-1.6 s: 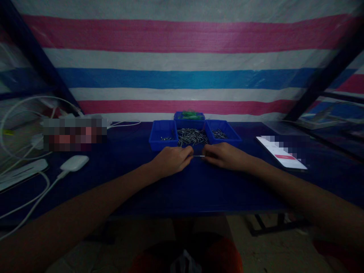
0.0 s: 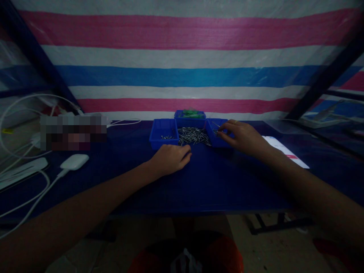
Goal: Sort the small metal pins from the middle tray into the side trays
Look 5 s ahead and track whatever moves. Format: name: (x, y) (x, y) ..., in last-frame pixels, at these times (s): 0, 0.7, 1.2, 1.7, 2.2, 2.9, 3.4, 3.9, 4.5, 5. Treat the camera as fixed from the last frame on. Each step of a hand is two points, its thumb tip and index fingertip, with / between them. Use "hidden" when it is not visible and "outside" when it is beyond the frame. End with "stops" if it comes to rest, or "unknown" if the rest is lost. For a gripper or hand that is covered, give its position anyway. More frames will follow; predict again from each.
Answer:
left hand: (189, 155)/(188, 153) (190, 156)/(185, 157) (188, 156)/(184, 157) (183, 148)/(180, 133) (183, 150)/(177, 149) (192, 164)/(190, 162) (191, 160)/(189, 160) (196, 161)/(193, 157) (199, 163)/(202, 160) (194, 162)/(190, 160)
right hand: (218, 135)/(217, 133) (206, 155)/(198, 148) (206, 156)/(199, 151) (206, 155)/(201, 151) (206, 160)/(199, 158) (206, 161)/(198, 164) (203, 159)/(198, 157) (202, 159)/(202, 161) (202, 162)/(203, 164) (203, 166)/(201, 164)

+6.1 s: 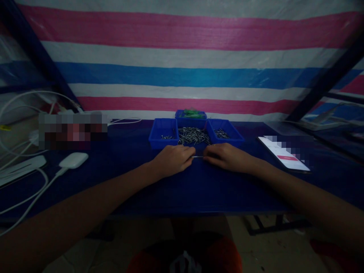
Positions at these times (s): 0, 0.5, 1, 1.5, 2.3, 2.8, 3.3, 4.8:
small metal pin: (198, 157) (199, 157) (200, 165) (199, 160) (199, 157) (199, 158) (199, 158) (199, 155)
left hand: (191, 158)/(190, 158) (195, 160)/(194, 158) (197, 168)/(198, 165) (195, 163)/(190, 162) (193, 161)/(189, 160) (192, 159)/(189, 159) stops

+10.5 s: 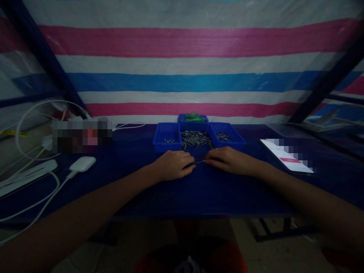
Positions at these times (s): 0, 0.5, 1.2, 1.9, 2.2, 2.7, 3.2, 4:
right hand: (207, 163)/(207, 165) (207, 165)/(206, 167) (207, 166)/(206, 167) (207, 165)/(209, 166) (207, 164)/(209, 166) (207, 166)/(208, 166) (208, 165)/(209, 165) (208, 163)/(202, 159)

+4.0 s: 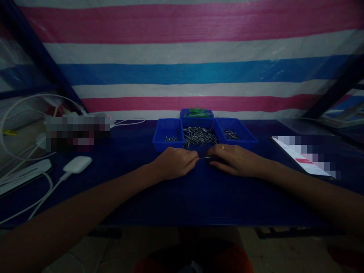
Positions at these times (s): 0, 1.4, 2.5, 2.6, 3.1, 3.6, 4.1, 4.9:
small metal pin: (205, 158) (218, 147) hidden hidden hidden hidden hidden hidden
right hand: (214, 165)/(208, 159) (221, 144)/(220, 142) (209, 157)/(203, 151) (210, 158)/(203, 153) (209, 165)/(202, 162) (209, 166)/(201, 164) (209, 169)/(202, 169) (209, 163)/(208, 163)

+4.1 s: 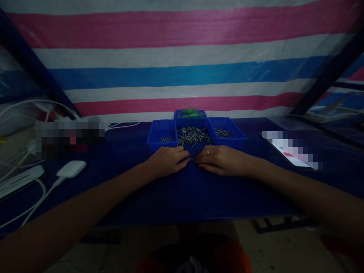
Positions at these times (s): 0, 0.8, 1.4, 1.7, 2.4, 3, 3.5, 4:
small metal pin: (191, 159) (195, 159) (198, 161) (197, 167) (195, 156) (196, 157) (196, 160) (196, 161)
left hand: (188, 161)/(187, 158) (191, 164)/(190, 160) (193, 166)/(197, 162) (192, 167)/(193, 166) (190, 160)/(186, 161) (189, 158)/(185, 158) (193, 163)/(194, 159) (191, 166)/(193, 165)
right hand: (202, 168)/(196, 168) (202, 161)/(201, 162) (201, 164)/(203, 166) (201, 166)/(201, 165) (202, 159)/(202, 159) (204, 160)/(204, 159) (200, 163)/(203, 164) (200, 165)/(198, 161)

